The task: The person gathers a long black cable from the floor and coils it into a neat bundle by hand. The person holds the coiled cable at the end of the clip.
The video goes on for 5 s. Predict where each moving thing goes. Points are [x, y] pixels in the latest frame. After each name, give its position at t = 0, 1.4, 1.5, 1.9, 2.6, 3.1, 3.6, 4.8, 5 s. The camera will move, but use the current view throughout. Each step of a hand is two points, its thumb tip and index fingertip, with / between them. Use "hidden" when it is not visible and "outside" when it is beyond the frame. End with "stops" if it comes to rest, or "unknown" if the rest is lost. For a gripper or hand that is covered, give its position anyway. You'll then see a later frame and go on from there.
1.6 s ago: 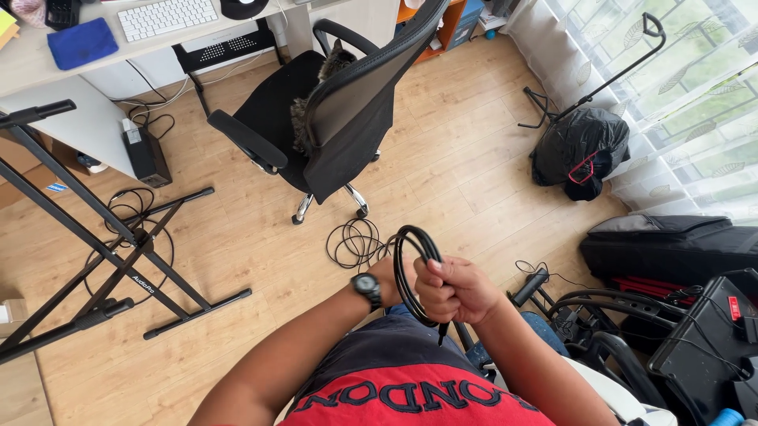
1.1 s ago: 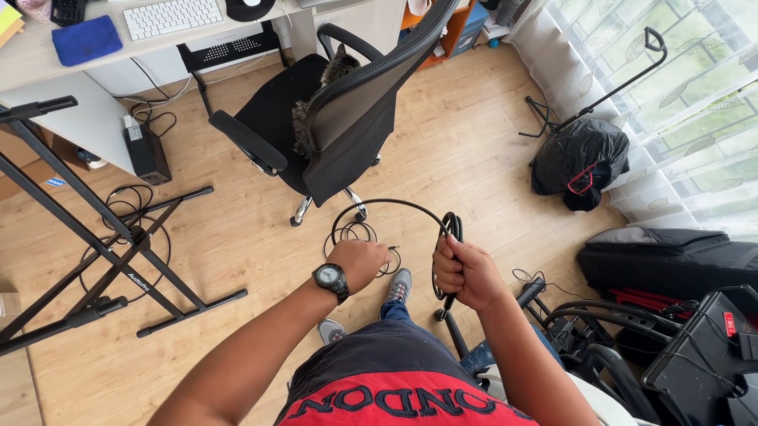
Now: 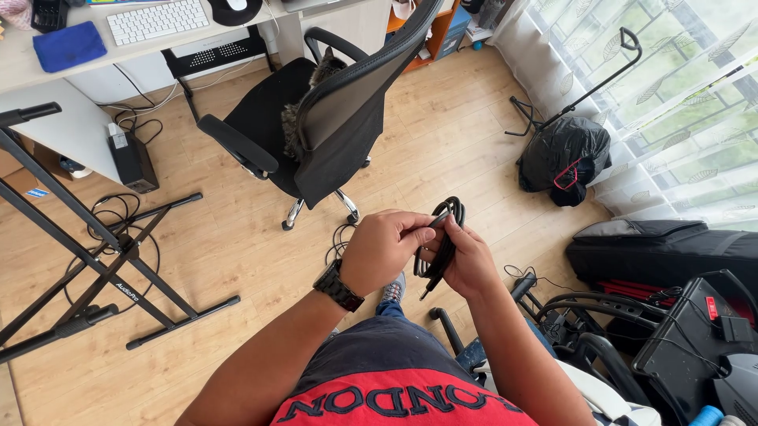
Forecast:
long black cable: [443, 240] [457, 260] [455, 262] [454, 262] [450, 263] [434, 272] [431, 276] [486, 236] [486, 234]
left hand: [433, 229]/[434, 219] [417, 225]/[418, 220] [417, 222]/[418, 219] [420, 221]/[435, 218] [418, 219]/[419, 221] [447, 239]/[463, 227] [463, 254]/[461, 247] [365, 280]/[364, 275] [390, 279]/[390, 274]
right hand: [451, 220]/[429, 222] [508, 243]/[499, 265] [504, 244]/[496, 265] [504, 242]/[503, 262] [504, 245]/[498, 265] [462, 256]/[455, 274] [448, 271]/[448, 296] [494, 226]/[488, 233] [494, 222]/[485, 230]

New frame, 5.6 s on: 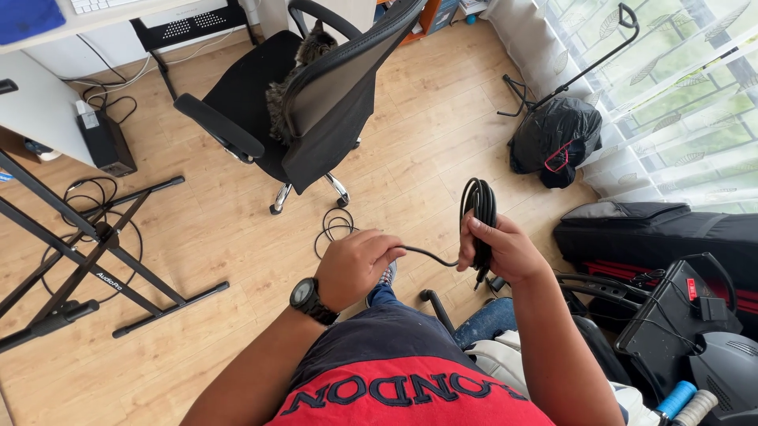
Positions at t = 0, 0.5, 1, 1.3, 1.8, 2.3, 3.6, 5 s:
long black cable: [477, 225] [479, 217] [451, 226] [437, 238] [445, 242] [452, 230] [436, 237] [435, 252]
left hand: [403, 249]/[405, 245] [411, 236]/[409, 230] [434, 219]/[433, 214] [439, 221]/[439, 209] [420, 211]/[418, 198] [436, 238]/[439, 226] [432, 205]/[443, 182] [430, 229]/[459, 198]
right hand: [470, 219]/[462, 230] [471, 209]/[462, 220] [444, 222]/[434, 236] [450, 232]/[440, 249] [475, 230]/[467, 253] [459, 221]/[445, 234] [482, 239]/[462, 245] [460, 250]/[453, 266]

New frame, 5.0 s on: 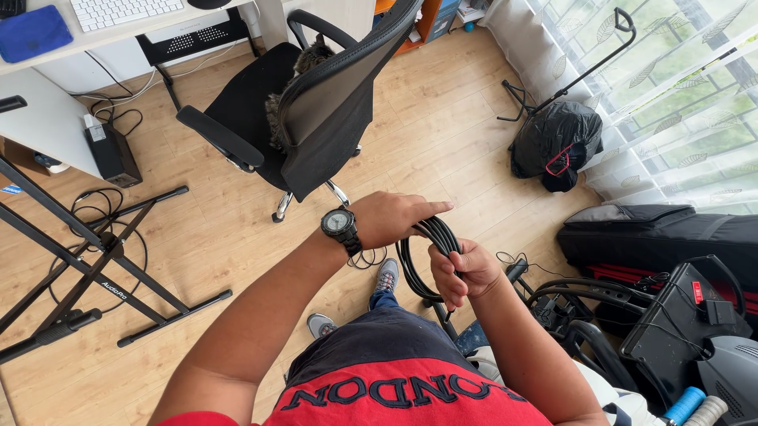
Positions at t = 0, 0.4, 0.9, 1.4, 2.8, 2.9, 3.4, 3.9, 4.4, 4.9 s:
long black cable: [430, 257] [429, 258] [436, 260] [436, 261] [478, 243] [466, 244] [438, 252] [447, 243] [450, 242] [450, 236]
left hand: [424, 234]/[453, 203] [428, 235]/[440, 216] [429, 231]/[439, 208] [435, 231]/[446, 211] [354, 285]/[343, 274] [380, 288]/[374, 285] [376, 249]/[370, 252] [426, 221]/[426, 225] [438, 231]/[434, 221] [444, 208]/[441, 205]
right hand: [455, 254]/[448, 270] [461, 260]/[453, 265] [478, 258]/[471, 267] [470, 255]/[463, 268] [502, 238]/[507, 260] [481, 237]/[489, 257] [447, 244]/[455, 263] [441, 224]/[432, 235] [443, 218]/[425, 217] [449, 216]/[440, 224]

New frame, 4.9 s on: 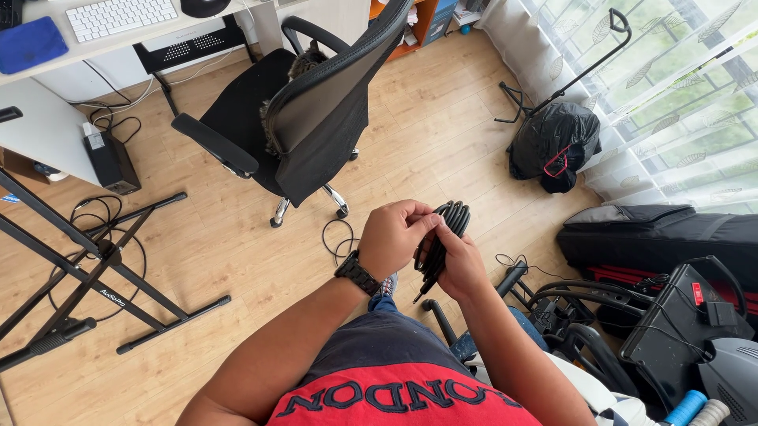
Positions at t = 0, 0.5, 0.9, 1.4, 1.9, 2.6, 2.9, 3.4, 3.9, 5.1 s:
long black cable: [441, 243] [447, 243] [457, 268] [446, 267] [448, 266] [441, 264] [442, 269] [431, 266] [430, 265] [446, 270]
left hand: [433, 215]/[430, 212] [423, 237]/[436, 232] [406, 235]/[418, 231] [407, 213]/[414, 209] [416, 217]/[419, 218] [416, 210]/[419, 211] [423, 237]/[428, 214] [441, 236]/[453, 209] [441, 239]/[445, 230] [459, 241]/[473, 238]
right hand: [440, 222]/[431, 230] [452, 222]/[433, 229] [506, 256]/[504, 287] [492, 256]/[478, 279] [501, 256]/[491, 259] [492, 250]/[476, 257] [479, 259]/[476, 272] [473, 251]/[467, 263] [480, 252]/[478, 261] [464, 255]/[465, 275]

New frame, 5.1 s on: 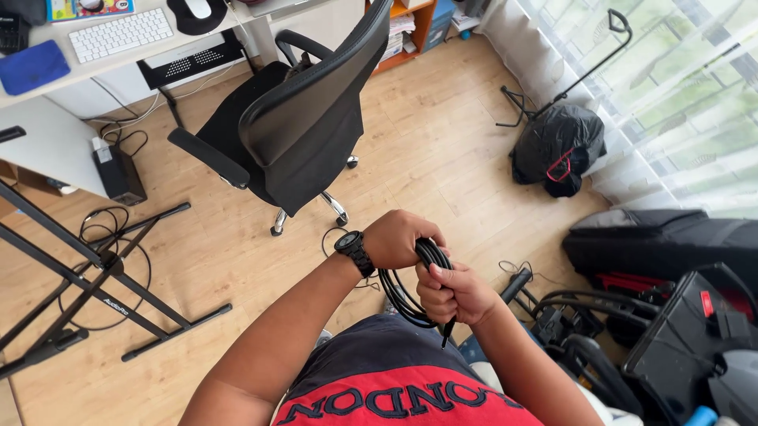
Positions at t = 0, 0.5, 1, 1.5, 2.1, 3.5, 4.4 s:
long black cable: [417, 280] [476, 237] [512, 188] [511, 182] [519, 182] [536, 182] [512, 207]
left hand: [430, 251]/[444, 247] [453, 224]/[445, 220] [373, 278]/[366, 278] [443, 232]/[442, 227] [496, 199]/[488, 197] [519, 175]/[515, 174] [521, 170]/[521, 167]
right hand: [436, 265]/[438, 286] [500, 223]/[509, 240] [551, 164]/[555, 184] [499, 169]/[501, 185] [499, 166]/[497, 184] [527, 172]/[508, 185] [529, 193]/[516, 211]

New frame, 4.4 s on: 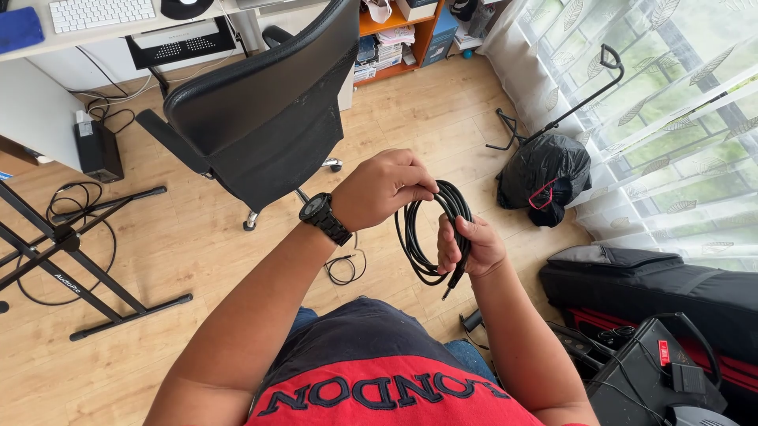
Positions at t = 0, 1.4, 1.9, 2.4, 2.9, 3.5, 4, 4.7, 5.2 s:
long black cable: [434, 232] [434, 242] [434, 241] [440, 238] [439, 243] [427, 257] stops
left hand: [435, 195]/[435, 191] [434, 211]/[448, 179] [437, 211]/[456, 177] [425, 195]/[437, 176] [427, 196]/[443, 182] [436, 228]/[451, 189] [433, 224]/[448, 205] [439, 226]/[460, 229] [435, 231]/[437, 227]
right hand: [462, 219]/[447, 237] [485, 230]/[469, 248] [477, 232]/[461, 248] [479, 233]/[463, 248] [477, 233]/[462, 249] [464, 248]/[451, 270] [453, 268]/[444, 267] [453, 260]/[445, 265] [443, 247]/[444, 270]

